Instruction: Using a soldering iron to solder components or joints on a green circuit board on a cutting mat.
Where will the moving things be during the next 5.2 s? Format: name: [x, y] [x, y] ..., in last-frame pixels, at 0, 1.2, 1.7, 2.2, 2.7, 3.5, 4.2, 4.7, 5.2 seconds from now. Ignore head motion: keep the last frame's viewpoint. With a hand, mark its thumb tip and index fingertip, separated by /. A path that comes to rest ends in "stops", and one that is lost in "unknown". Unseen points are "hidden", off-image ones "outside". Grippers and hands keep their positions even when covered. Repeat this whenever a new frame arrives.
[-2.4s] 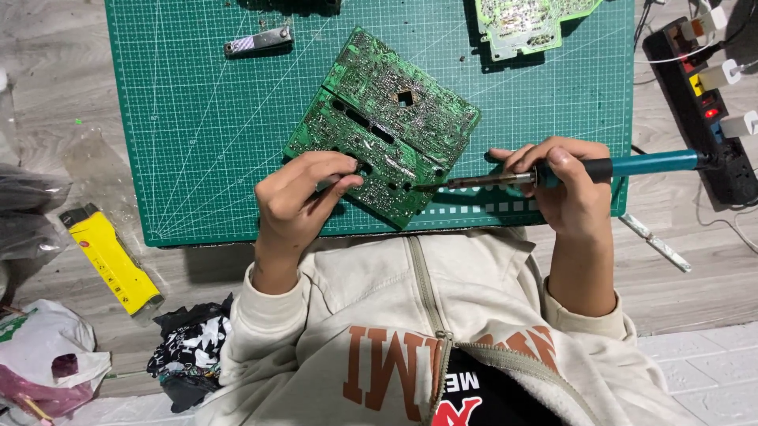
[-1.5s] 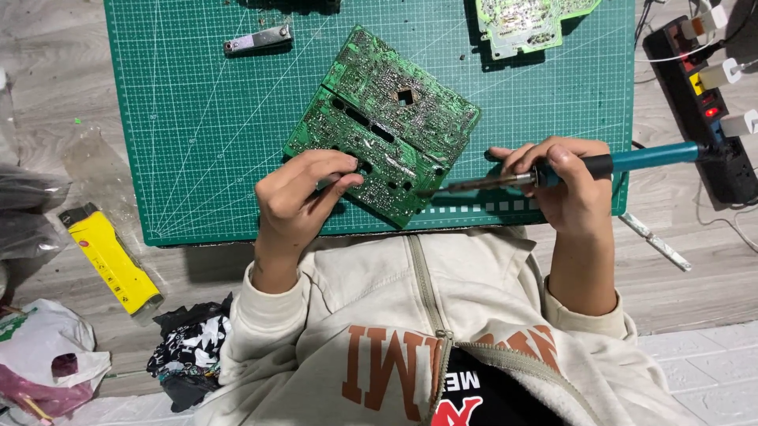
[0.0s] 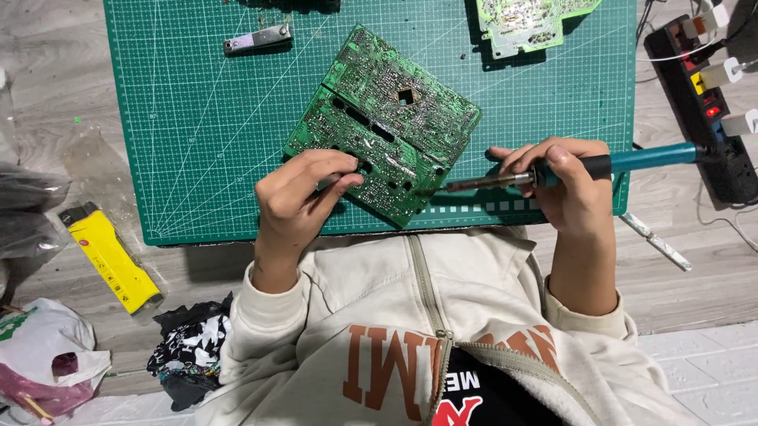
right hand: [554, 149]/[523, 174] [549, 150]/[521, 175] [545, 150]/[521, 180] [546, 151]/[520, 177] [544, 152]/[518, 175] [546, 153]/[517, 177] [539, 156]/[514, 180] [544, 156]/[516, 183] [559, 151]/[525, 176]

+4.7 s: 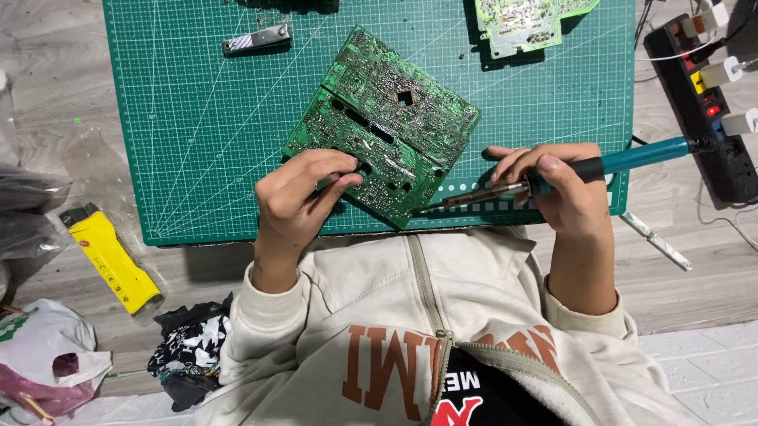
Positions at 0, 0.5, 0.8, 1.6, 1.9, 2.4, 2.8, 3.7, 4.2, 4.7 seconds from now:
teal-handled soldering iron: [555, 178] [562, 172] [556, 172] [566, 171] [567, 170] [569, 169] [568, 170] [539, 251] [564, 226] [588, 159]
left hand: [358, 171]/[355, 165] [358, 171]/[355, 165] [357, 171]/[353, 165] [358, 171]/[355, 165] [358, 172]/[355, 166] [358, 172]/[355, 166] [358, 170]/[355, 165] [357, 179]/[353, 166] [360, 182]/[357, 170] [364, 186]/[359, 172]
right hand: [542, 155]/[515, 182] [557, 151]/[524, 176] [548, 152]/[517, 172] [555, 149]/[527, 175] [556, 149]/[525, 173] [563, 144]/[527, 170] [562, 145]/[528, 173] [433, 219]/[455, 216] [466, 215]/[479, 211] [511, 152]/[489, 158]

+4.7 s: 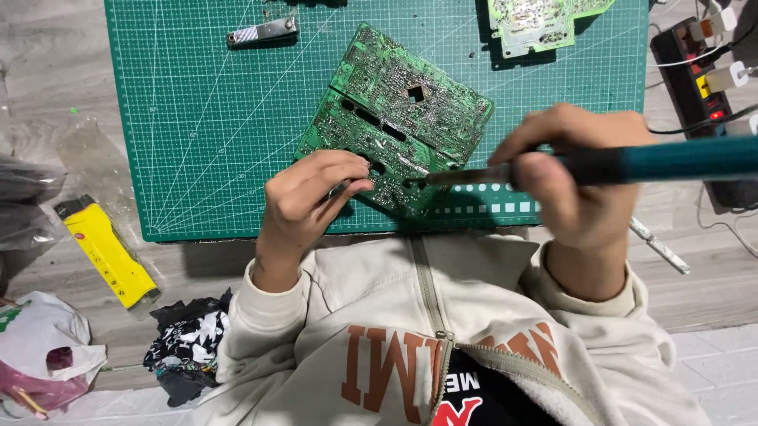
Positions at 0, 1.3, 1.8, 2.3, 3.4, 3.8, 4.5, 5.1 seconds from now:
teal-handled soldering iron: [604, 166] [588, 229] [591, 225] [592, 224] [591, 207] [593, 214] [589, 208] [593, 203]
metal tweezers: [339, 187] [342, 190] [337, 189] [329, 186] [348, 202] stops
left hand: [372, 186]/[367, 172] [373, 192]/[364, 178] [367, 192]/[357, 176] [359, 187]/[354, 169] [382, 204]/[368, 190] stops
right hand: [527, 156]/[501, 161] [571, 220]/[546, 214] [578, 218]/[548, 210] [578, 218]/[548, 211] [579, 201]/[551, 191] [580, 203]/[549, 195] [577, 194]/[548, 186] [586, 194]/[553, 188]

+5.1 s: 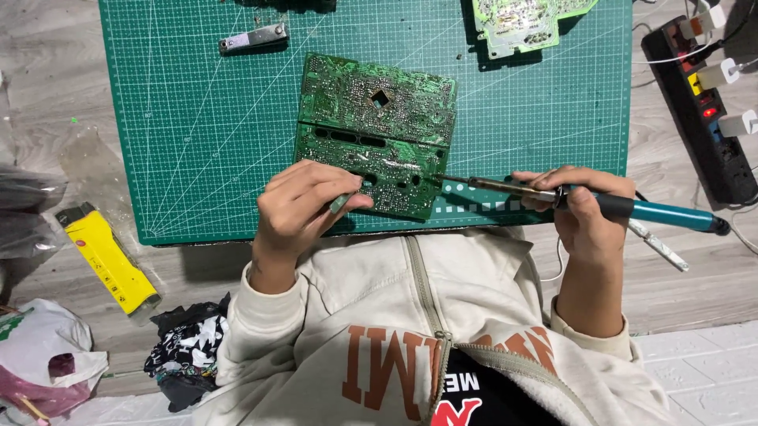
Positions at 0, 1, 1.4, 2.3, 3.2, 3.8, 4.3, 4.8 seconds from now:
right hand: [573, 191]/[541, 185] [564, 185]/[537, 180] [561, 184]/[536, 177] [562, 187]/[537, 178] [558, 181]/[533, 172] [558, 180]/[532, 173] [555, 180]/[529, 174] [552, 178]/[529, 171]

